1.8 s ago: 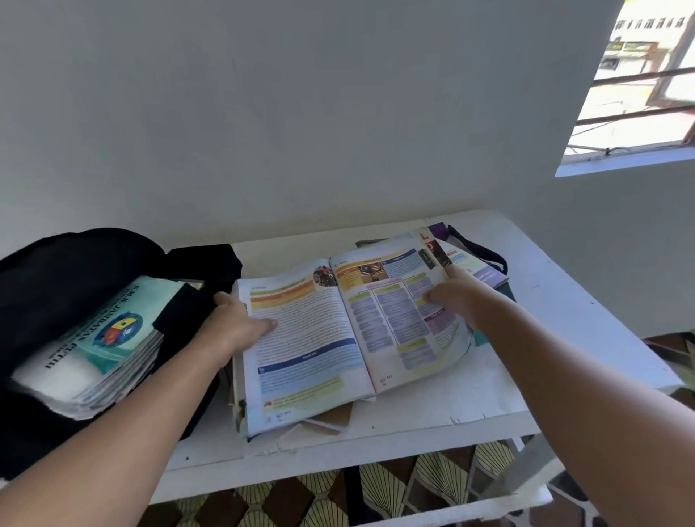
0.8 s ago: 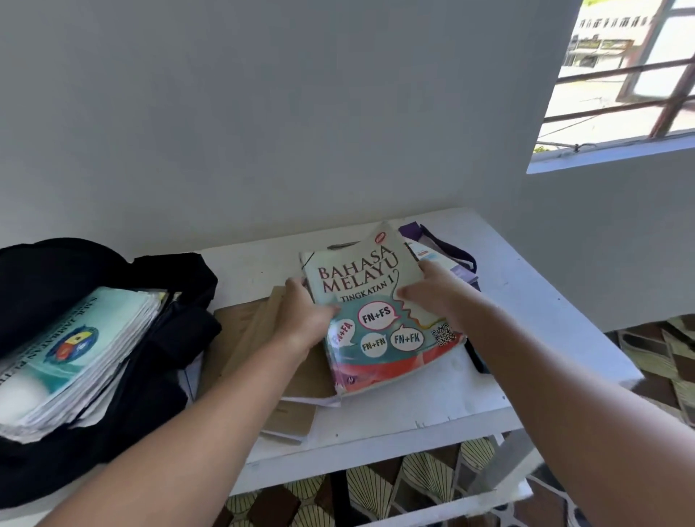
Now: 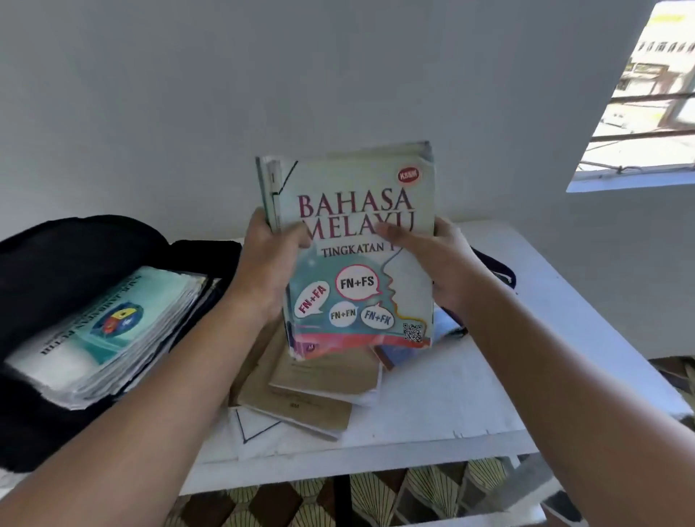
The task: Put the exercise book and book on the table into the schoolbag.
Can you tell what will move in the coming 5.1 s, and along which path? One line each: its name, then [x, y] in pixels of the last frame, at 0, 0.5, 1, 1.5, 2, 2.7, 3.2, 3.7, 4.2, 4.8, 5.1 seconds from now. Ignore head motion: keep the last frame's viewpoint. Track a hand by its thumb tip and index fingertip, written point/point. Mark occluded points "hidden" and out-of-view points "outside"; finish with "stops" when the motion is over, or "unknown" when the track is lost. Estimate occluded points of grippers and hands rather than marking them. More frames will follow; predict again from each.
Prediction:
Bahasa Melayu textbook: [353, 255] [302, 271] [333, 347] [347, 345] [344, 347] [335, 351] [321, 339] [321, 339] [321, 339] [339, 287] [324, 227]
white Matematik book: [418, 342] [418, 342] [418, 342] [436, 290] [399, 290] [385, 282] [388, 235] [301, 231] [312, 335] [338, 343] [325, 320]
left hand: [306, 241]/[299, 223] [272, 273]/[251, 253] [352, 311]/[346, 279] [385, 332]/[365, 299] [378, 336]/[366, 300] [365, 337]/[364, 299] [331, 254]/[318, 206] [289, 225]/[274, 228] [314, 336]/[288, 328] [323, 321]/[291, 307] [306, 296]/[288, 276]
right hand: [377, 231]/[385, 223] [333, 259]/[356, 239] [392, 273]/[406, 273] [467, 296]/[504, 301] [454, 301]/[422, 299] [415, 293]/[429, 303] [415, 204]/[414, 196] [348, 225]/[384, 222] [334, 321]/[370, 280] [341, 329]/[377, 314] [376, 288]/[370, 295]

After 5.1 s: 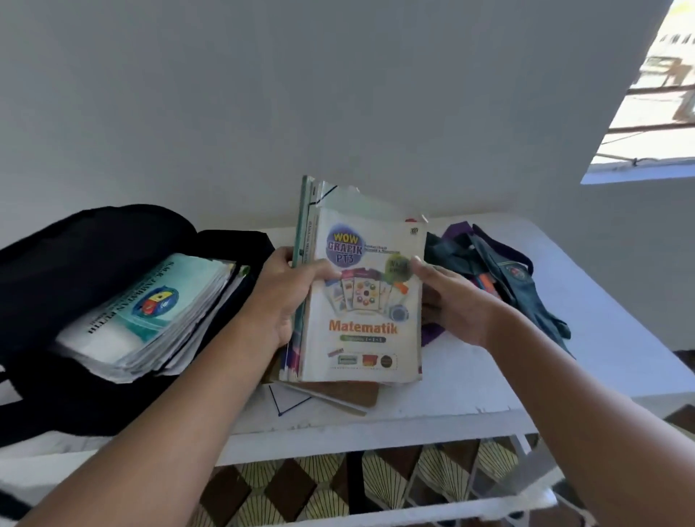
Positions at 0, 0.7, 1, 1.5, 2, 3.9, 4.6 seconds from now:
Bahasa Melayu textbook: [364, 209] [376, 200] [447, 167] [345, 172] [327, 330] [108, 315] [138, 310]
white Matematik book: [364, 296] [370, 275] [370, 219] [325, 232] [295, 241] hidden [129, 284]
brown exercise book with green crest: hidden [350, 341] [350, 341] [350, 341] [350, 341] [350, 341] [352, 320]
black schoolbag: [119, 310] [119, 310] [119, 310] [119, 310] [119, 310] [34, 327] [158, 291]
left hand: [338, 278]/[318, 260] [353, 277]/[326, 255] [340, 251]/[320, 249] [296, 226]/[286, 195] [262, 212]/[216, 166] [120, 238]/[116, 216] [355, 310]/[332, 294]
right hand: [407, 269]/[395, 279] [388, 270]/[398, 254] [394, 223]/[398, 222] [395, 236]/[419, 226] [342, 267]/[338, 264] [130, 270]/[153, 274] [379, 300]/[409, 287]

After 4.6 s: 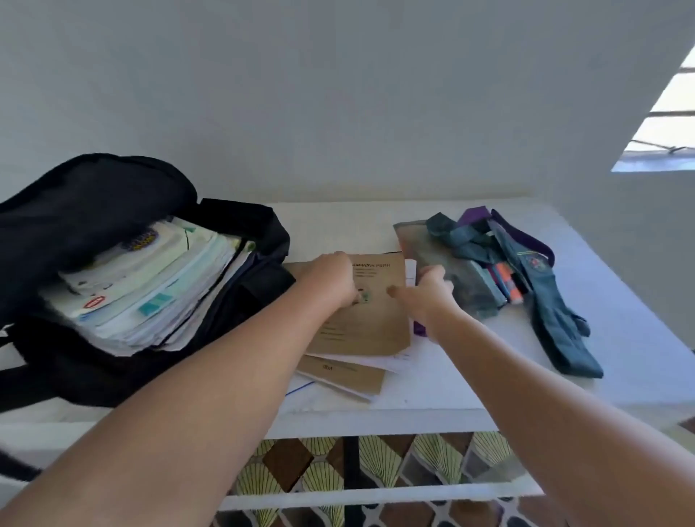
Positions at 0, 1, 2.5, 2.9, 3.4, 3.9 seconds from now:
brown exercise book with green crest: [364, 306] [361, 258] [395, 289] [415, 285] [437, 320] [415, 191]
brown exercise book with black crest: [342, 376] [354, 349] [420, 214] [359, 298] [390, 302] [428, 265]
left hand: [364, 293]/[340, 275] [344, 239]/[332, 226] [335, 187]/[343, 189] [327, 266]/[316, 266] [381, 278]/[341, 272] [402, 241]/[379, 234]
right hand: [389, 285]/[422, 272] [378, 266]/[385, 267] [438, 267]/[416, 282] [402, 272]/[411, 286] [409, 296]/[413, 278] [418, 250]/[431, 234]

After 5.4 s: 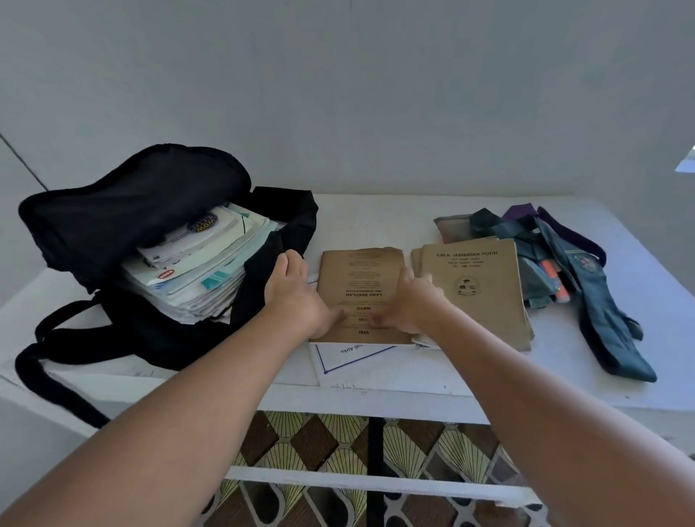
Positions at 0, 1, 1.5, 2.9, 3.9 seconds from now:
darker brown exercise book: [362, 293] [485, 230] [494, 335] [417, 180] [397, 305]
white Buku Latihan exercise book: [356, 356] [430, 200] [502, 263] [408, 251] [384, 229]
left hand: [351, 308]/[297, 278] [422, 235]/[433, 222] [427, 261]/[436, 263] [400, 235]/[380, 226] [359, 210]/[341, 193]
right hand: [370, 319]/[407, 271] [510, 210]/[424, 247] [494, 281]/[507, 262] [413, 255]/[418, 241] [409, 251]/[401, 240]

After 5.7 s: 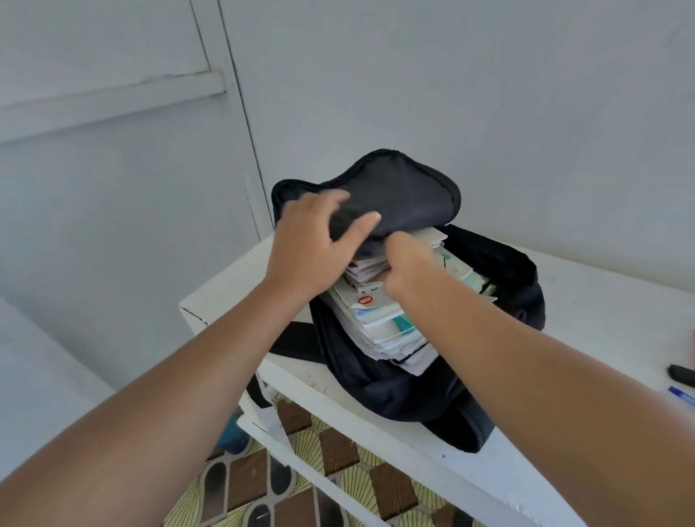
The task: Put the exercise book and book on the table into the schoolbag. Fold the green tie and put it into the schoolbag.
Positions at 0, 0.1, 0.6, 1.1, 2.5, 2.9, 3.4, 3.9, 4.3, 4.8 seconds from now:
black schoolbag: [407, 293] [410, 297] [409, 316] [416, 292] [416, 261] [396, 269] stops
left hand: [369, 215]/[346, 196] [321, 204]/[278, 205] [373, 315]/[396, 312] [278, 289]/[292, 263] [481, 313]/[452, 268] outside outside outside outside [638, 341]/[615, 273]
right hand: [385, 238]/[387, 238] [394, 240]/[413, 238] [361, 157]/[355, 160] [315, 329]/[363, 299] [519, 337]/[516, 277] outside outside outside outside outside

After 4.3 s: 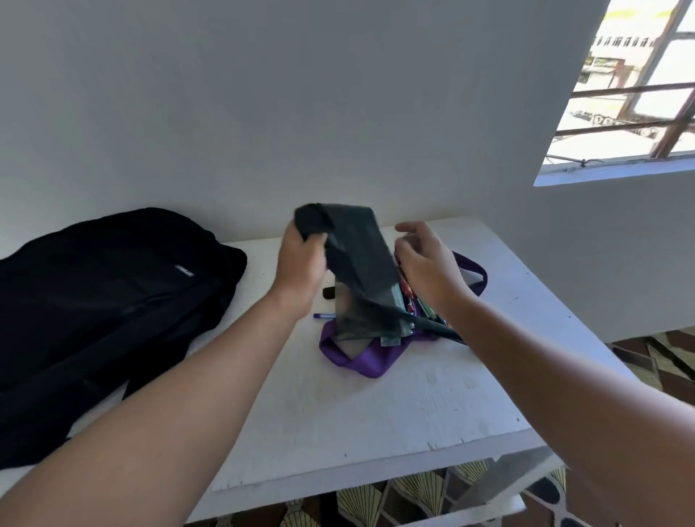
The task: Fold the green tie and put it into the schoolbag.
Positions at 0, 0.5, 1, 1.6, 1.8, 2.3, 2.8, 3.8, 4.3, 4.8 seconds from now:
green tie: [353, 255] [291, 314] [291, 297] [283, 292] [278, 292] [289, 303] [274, 303] [256, 325] [245, 330] [262, 324]
left hand: [327, 232]/[335, 218] [280, 287]/[249, 243] [297, 237]/[305, 235] [296, 178]/[299, 173] [301, 209]/[309, 225] [307, 207]/[330, 217] [299, 155]/[327, 163] [295, 247]/[305, 254] [235, 166]/[240, 148] [288, 260]/[290, 234]
right hand: [399, 244]/[395, 227] [366, 294]/[362, 285] [381, 223]/[361, 207] [309, 208]/[306, 216] [330, 177]/[332, 186] [311, 211]/[313, 221] [295, 214]/[299, 210] [334, 162]/[347, 170] [383, 215]/[391, 220] [389, 256]/[397, 229]

